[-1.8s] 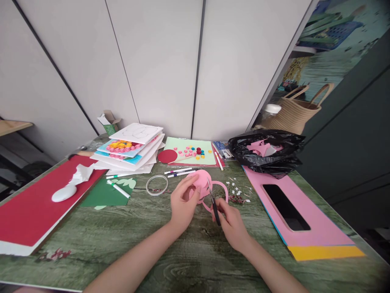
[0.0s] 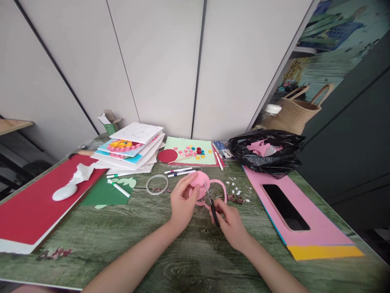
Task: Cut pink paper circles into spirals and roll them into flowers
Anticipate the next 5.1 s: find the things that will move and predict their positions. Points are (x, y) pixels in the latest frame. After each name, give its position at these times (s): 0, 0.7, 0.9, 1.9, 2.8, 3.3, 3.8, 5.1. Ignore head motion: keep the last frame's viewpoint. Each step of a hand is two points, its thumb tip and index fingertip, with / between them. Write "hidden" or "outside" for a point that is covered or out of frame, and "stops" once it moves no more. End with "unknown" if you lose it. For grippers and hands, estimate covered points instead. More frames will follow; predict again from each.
left hand: (198, 186)/(196, 174) (201, 189)/(203, 180) (200, 188)/(203, 180) (201, 188)/(202, 178) (199, 187)/(200, 176) (197, 185)/(193, 172) (197, 185)/(196, 177) (192, 183)/(193, 173)

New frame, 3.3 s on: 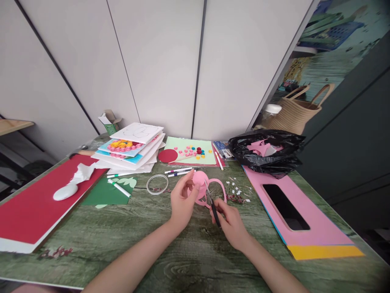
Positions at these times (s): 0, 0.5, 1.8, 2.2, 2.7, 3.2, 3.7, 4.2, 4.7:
left hand: (197, 185)/(193, 171) (198, 185)/(197, 177) (192, 182)/(193, 173) (195, 183)/(191, 175) (199, 185)/(197, 179) (198, 185)/(199, 178) (194, 183)/(198, 175) (192, 182)/(195, 175) (198, 184)/(197, 179)

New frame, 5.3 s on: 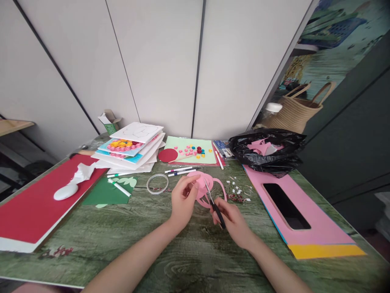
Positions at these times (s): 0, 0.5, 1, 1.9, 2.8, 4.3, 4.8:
left hand: (197, 184)/(200, 177) (195, 182)/(200, 176) (199, 184)/(198, 179) (195, 183)/(201, 178) (194, 181)/(196, 177) (196, 182)/(201, 177) (191, 177)/(193, 172)

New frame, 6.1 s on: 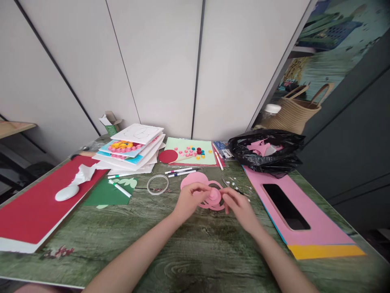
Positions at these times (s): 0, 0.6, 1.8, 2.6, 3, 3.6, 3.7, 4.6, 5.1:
left hand: (211, 194)/(212, 193) (208, 190)/(211, 187) (207, 188)/(208, 187) (203, 185)/(205, 185) (205, 198)/(211, 182) (213, 195)/(214, 194) (210, 193)/(212, 192) stops
right hand: (221, 195)/(216, 197) (222, 194)/(220, 190) (224, 192)/(218, 183) (218, 201)/(213, 197) (221, 197)/(219, 195) (225, 193)/(226, 186) (226, 192)/(227, 185) (223, 194)/(222, 194) (223, 195)/(226, 189)

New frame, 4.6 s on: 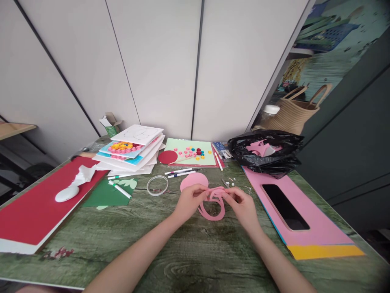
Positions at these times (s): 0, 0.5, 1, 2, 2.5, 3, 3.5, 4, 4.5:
pink paper spiral: (213, 201) (215, 201) (215, 200) (214, 201) (214, 200) (212, 199) (209, 194) (213, 203) (210, 198)
left hand: (210, 192)/(212, 193) (210, 191)/(211, 193) (215, 201)/(215, 191) (202, 198)/(210, 182) (208, 194)/(207, 186) (210, 195)/(213, 195) (203, 189)/(205, 183) (212, 201)/(214, 195) (208, 193)/(209, 190)
right hand: (223, 194)/(222, 194) (222, 195)/(226, 190) (221, 196)/(225, 188) (221, 197)/(219, 188) (221, 197)/(219, 189) (220, 193)/(221, 182) stops

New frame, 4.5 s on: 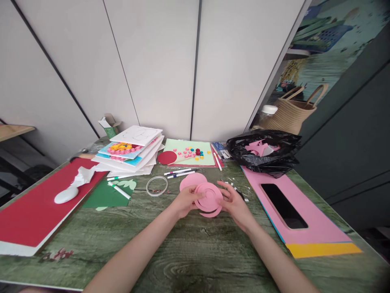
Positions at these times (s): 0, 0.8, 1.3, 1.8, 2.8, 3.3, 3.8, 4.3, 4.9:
pink paper spiral: (208, 198) (207, 197) (208, 204) (206, 205) (206, 205) (208, 207) stops
thin white tape roll: (157, 186) (157, 186) (157, 186) (156, 186) (194, 181) (203, 185) (200, 183) (208, 196) (206, 192)
left hand: (207, 193)/(208, 190) (205, 196)/(207, 189) (199, 197)/(201, 187) (173, 185)/(176, 185) (197, 189)/(198, 182) (206, 197)/(208, 189) (204, 195)/(206, 187) (212, 207)/(211, 186) (207, 198)/(208, 203)
right hand: (218, 200)/(218, 183) (219, 197)/(217, 185) (217, 199)/(215, 189) (217, 203)/(209, 202) (216, 201)/(210, 193) (216, 204)/(207, 192) (216, 204)/(207, 195) (216, 202)/(210, 191) (219, 200)/(210, 193)

